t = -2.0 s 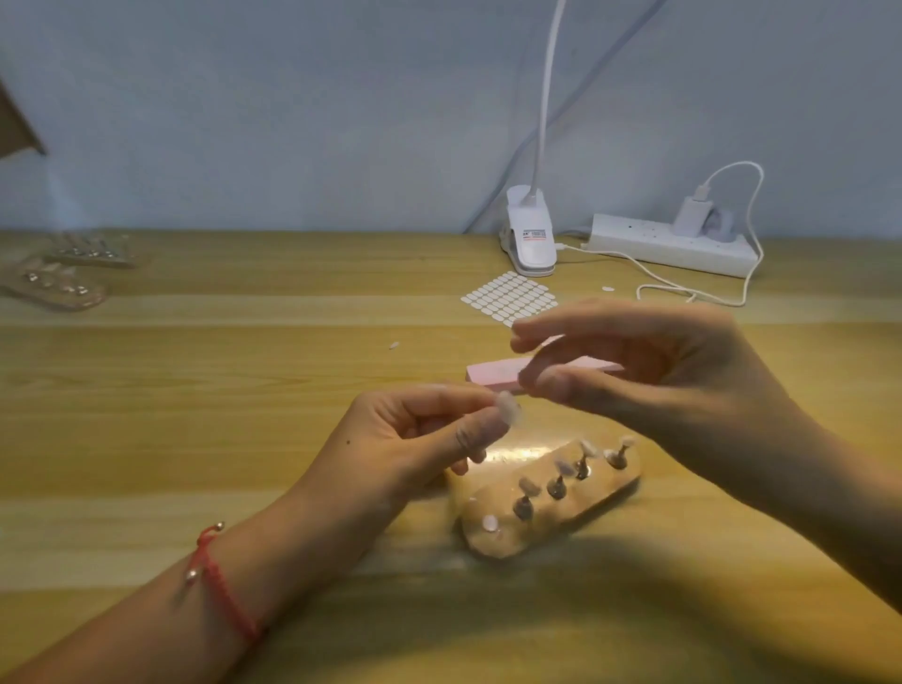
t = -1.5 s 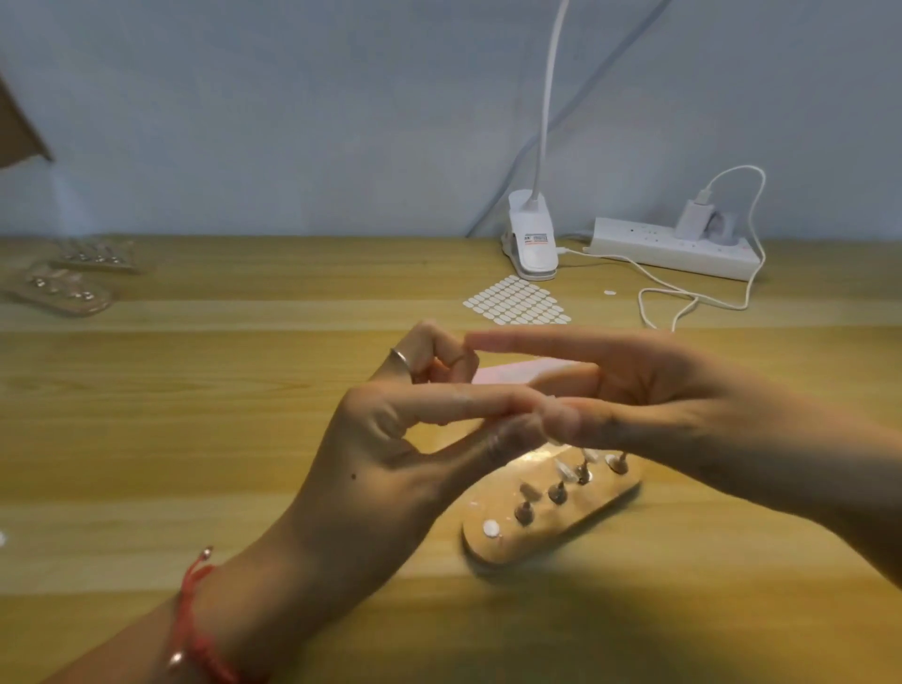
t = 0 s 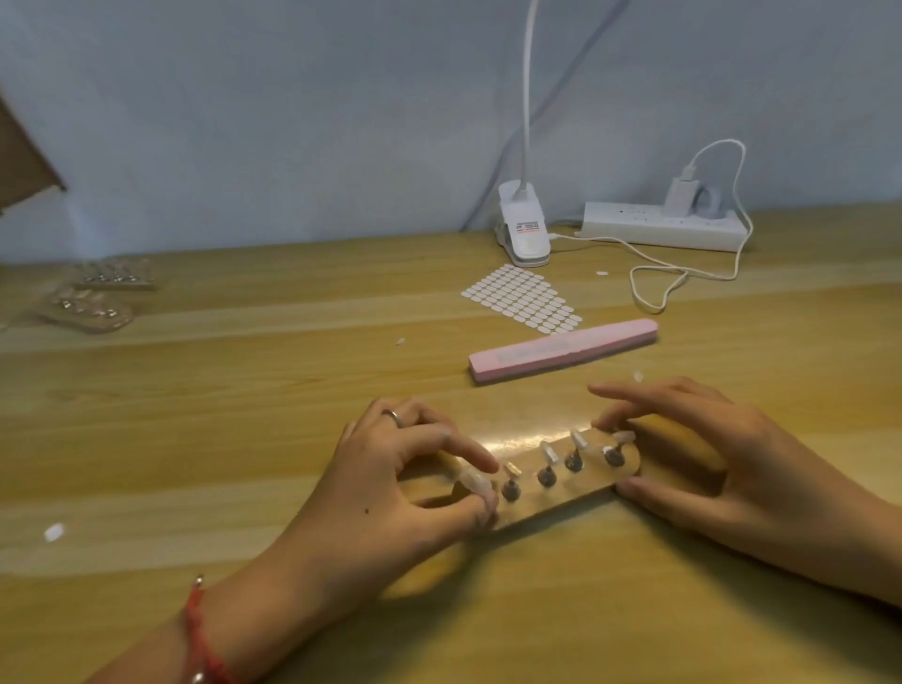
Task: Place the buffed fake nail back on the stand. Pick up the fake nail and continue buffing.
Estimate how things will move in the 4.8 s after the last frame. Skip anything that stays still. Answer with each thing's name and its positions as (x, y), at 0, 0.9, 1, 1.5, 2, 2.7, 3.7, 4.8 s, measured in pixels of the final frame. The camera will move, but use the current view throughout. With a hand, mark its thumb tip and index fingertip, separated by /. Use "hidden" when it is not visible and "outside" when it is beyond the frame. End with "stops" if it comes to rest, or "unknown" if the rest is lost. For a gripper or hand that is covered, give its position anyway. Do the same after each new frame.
pink nail buffer block: (564, 348) (558, 354) (551, 351) (534, 368) (532, 370) (548, 363) (548, 374) (586, 330)
wooden nail stand base: (550, 479) (531, 503) stops
large fake nail on metal peg: (476, 487) (452, 493) stops
small fake nail on metal peg: (512, 479) (460, 355) (468, 357) (471, 372) hidden hidden hidden (459, 356)
left hand: (514, 506)/(513, 457) (476, 384)/(478, 362) (478, 382)/(484, 356) (473, 392)/(493, 373) (500, 387)/(500, 378) (476, 370)/(471, 346) (475, 388)/(483, 357) (472, 371)/(490, 365)
right hand: (619, 488)/(584, 390) (566, 364)/(530, 330) (559, 366)/(529, 338) (563, 395)/(505, 351) (556, 398)/(501, 352) (561, 389)/(511, 348) (570, 402)/(513, 362) (606, 360)/(582, 276)

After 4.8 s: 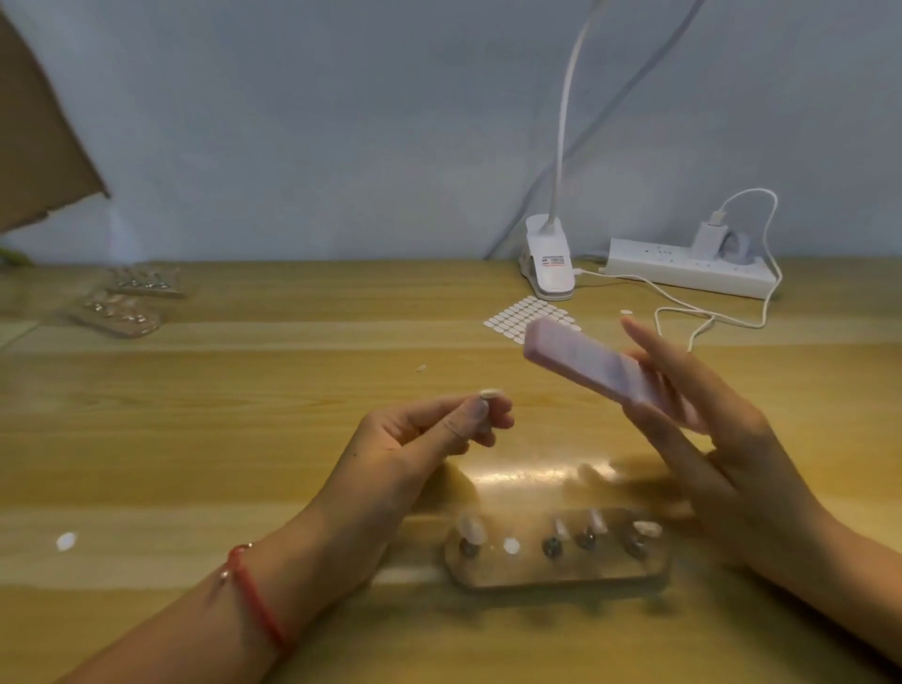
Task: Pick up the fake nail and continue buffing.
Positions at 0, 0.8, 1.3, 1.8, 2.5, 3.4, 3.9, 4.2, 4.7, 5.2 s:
pink nail buffer block: (620, 377) (497, 431) (500, 421) (524, 362) (482, 484) (582, 338) (591, 365) (596, 378) (604, 398) (592, 406)
large fake nail on metal peg: (472, 534) (472, 534) (472, 534) (472, 534) (472, 534) (472, 534) (472, 534) (472, 534) (472, 534) (419, 510)
small fake nail on metal peg: (490, 395) hidden hidden hidden hidden (504, 416) (489, 416) (462, 388) (420, 346) (389, 338)
left hand: (504, 411)/(519, 404) (487, 435)/(522, 435) (491, 443)/(519, 447) (499, 449)/(522, 443) (503, 435)/(526, 419) (509, 433)/(520, 420) (494, 428)/(509, 437) (498, 426)/(512, 428) (421, 367)/(452, 350) (398, 350)/(419, 343)
right hand: (638, 408)/(618, 321) (489, 479)/(466, 331) (527, 381)/(472, 376) (544, 356)/(485, 362) (530, 453)/(459, 478) (607, 343)/(557, 331) unknown

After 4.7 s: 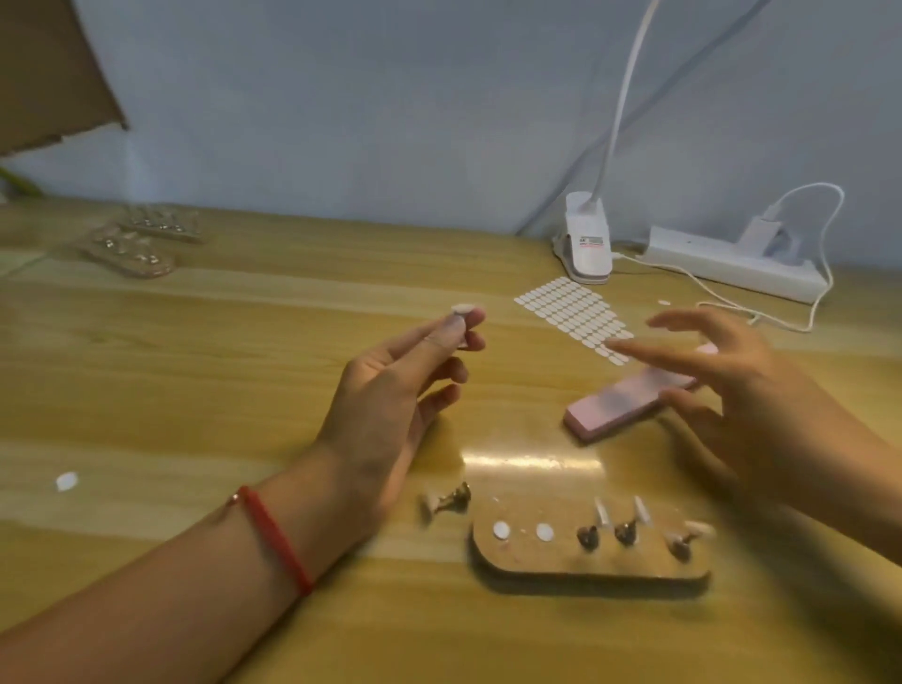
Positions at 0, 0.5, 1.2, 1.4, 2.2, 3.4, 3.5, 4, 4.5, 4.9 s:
pink nail buffer block: (648, 388) (658, 392) (658, 392) (658, 392) (612, 386) (588, 396) (618, 375) (619, 386) (623, 379) (634, 373)
large fake nail on metal peg: (444, 502) (444, 487) (499, 513) stops
small fake nail on metal peg: (464, 310) (428, 299) (436, 304) (455, 312) hidden hidden hidden hidden hidden hidden
left hand: (465, 332)/(496, 319) (436, 313)/(459, 308) (439, 322)/(465, 315) (459, 332)/(489, 328) (534, 391)/(557, 368) (578, 408)/(582, 382) (540, 376)/(544, 356) (563, 397)/(566, 381) (587, 396)/(572, 380) (576, 411)/(584, 375)
right hand: (654, 406)/(598, 347) (408, 482)/(377, 413) (499, 558)/(457, 421) (631, 383)/(586, 326) (599, 411)/(555, 345) (599, 420)/(541, 354) (611, 408)/(553, 344) (593, 420)/(545, 355) (600, 398)/(554, 343) (605, 409)/(558, 352)

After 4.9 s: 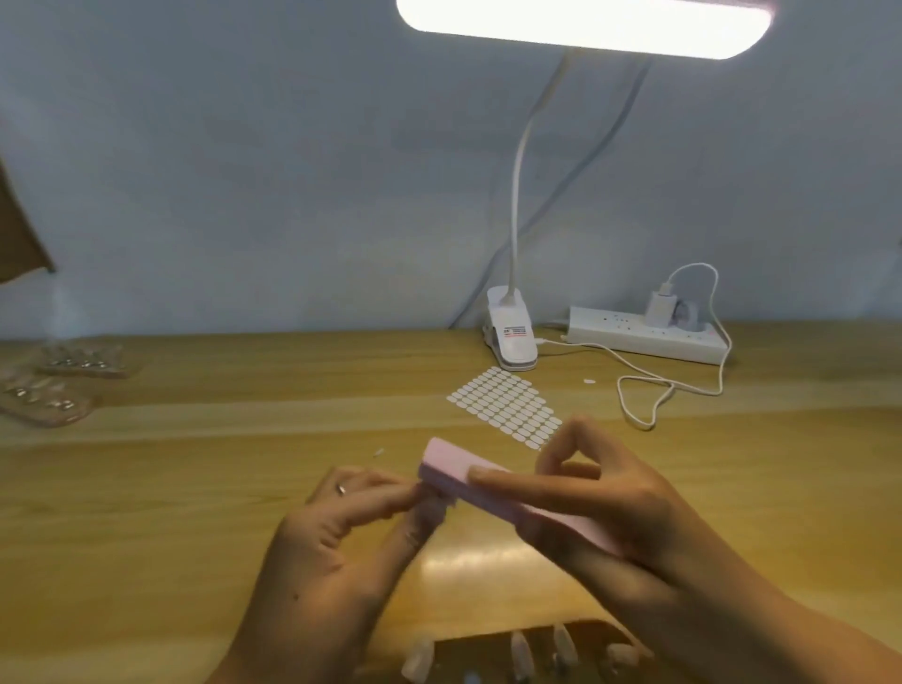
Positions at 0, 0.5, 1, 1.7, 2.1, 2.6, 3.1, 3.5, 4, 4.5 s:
pink nail buffer block: (524, 498) (520, 509) (516, 519) (525, 503) (573, 415) (500, 410) (486, 401) (472, 480) (525, 486) (472, 438)
small fake nail on metal peg: hidden hidden hidden hidden (437, 484) hidden hidden hidden (417, 491) hidden
left hand: (477, 544)/(478, 505) (469, 527)/(467, 504) (463, 525)/(467, 523) (472, 527)/(472, 505) (447, 503)/(464, 484) (423, 533)/(453, 550) (420, 520)/(444, 537) (447, 556)/(458, 595) (408, 508)/(446, 502) (437, 540)/(460, 543)
right hand: (502, 540)/(447, 489) (505, 551)/(440, 507) (500, 551)/(442, 498) (516, 529)/(456, 474) (577, 429)/(541, 355) (503, 457)/(450, 445) (495, 441)/(442, 448) (497, 479)/(463, 500) (535, 506)/(475, 491) (482, 490)/(415, 488)

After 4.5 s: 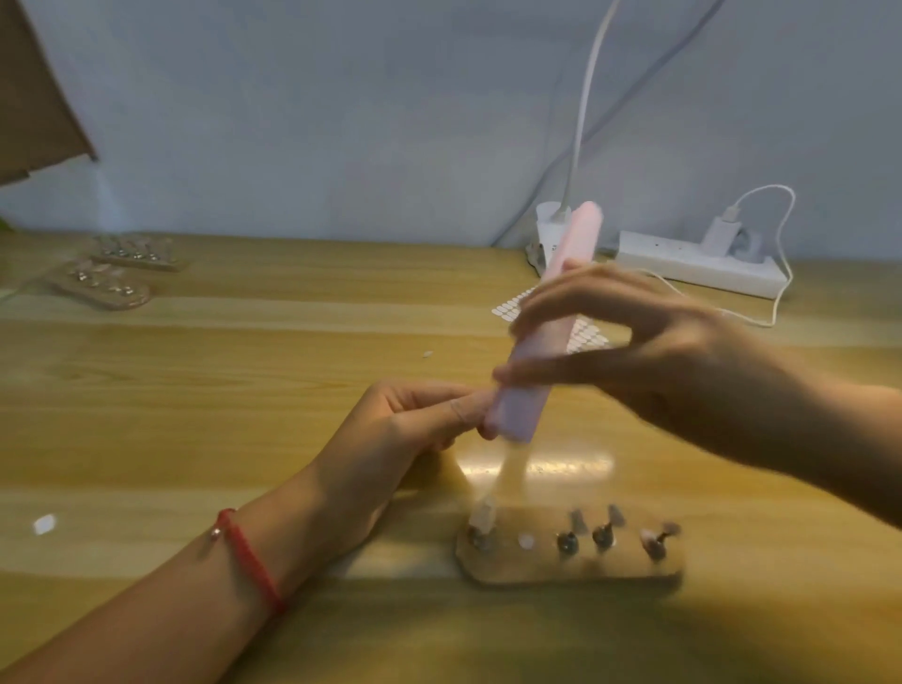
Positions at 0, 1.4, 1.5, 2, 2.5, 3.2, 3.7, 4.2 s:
pink nail buffer block: (548, 324) (527, 336) (548, 312) (542, 351) (550, 350) (624, 255) (597, 288) (553, 339)
small fake nail on metal peg: hidden hidden hidden hidden hidden (490, 373) (509, 390) hidden
left hand: (508, 415)/(524, 424) (493, 404)/(519, 415) (498, 410)/(520, 419) (504, 416)/(516, 397) (503, 410)/(514, 392) (494, 392)/(507, 378) (502, 406)/(522, 394) (491, 400)/(512, 378)
right hand: (550, 377)/(488, 368) (534, 366)/(483, 354) (555, 341)/(503, 337) (547, 369)/(489, 345) (566, 369)/(505, 357) (627, 308)/(622, 222) (607, 322)/(559, 310) (564, 350)/(515, 339)

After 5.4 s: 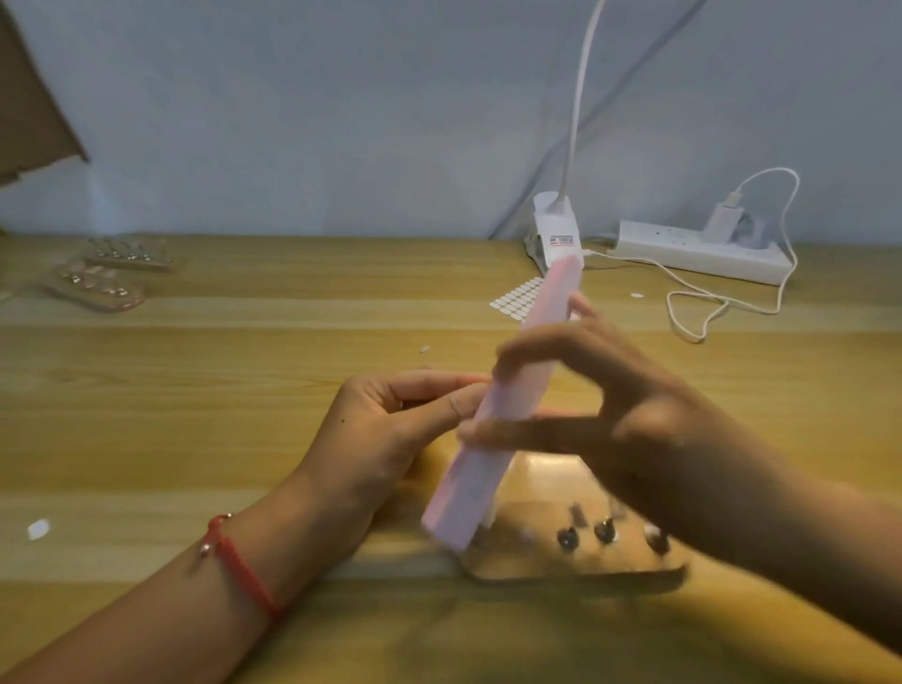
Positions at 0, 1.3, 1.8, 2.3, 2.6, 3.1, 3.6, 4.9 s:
pink nail buffer block: (510, 402) (601, 299) (556, 325) (608, 267) (636, 264) (552, 345) (567, 340) (526, 353)
small fake nail on metal peg: hidden (473, 360) (492, 380) (513, 403) (479, 357) (479, 370) (489, 372) hidden
left hand: (491, 403)/(511, 384) (474, 377)/(483, 365) (493, 396)/(514, 372) (499, 406)/(516, 388) (467, 365)/(490, 354) (478, 381)/(498, 373) (480, 384)/(505, 369) (494, 401)/(511, 382)
right hand: (543, 405)/(474, 412) (616, 314)/(590, 270) (559, 348)/(515, 335) (616, 278)/(564, 265) (643, 281)/(625, 222) (565, 356)/(513, 320) (582, 343)/(534, 306) (550, 360)/(486, 340)

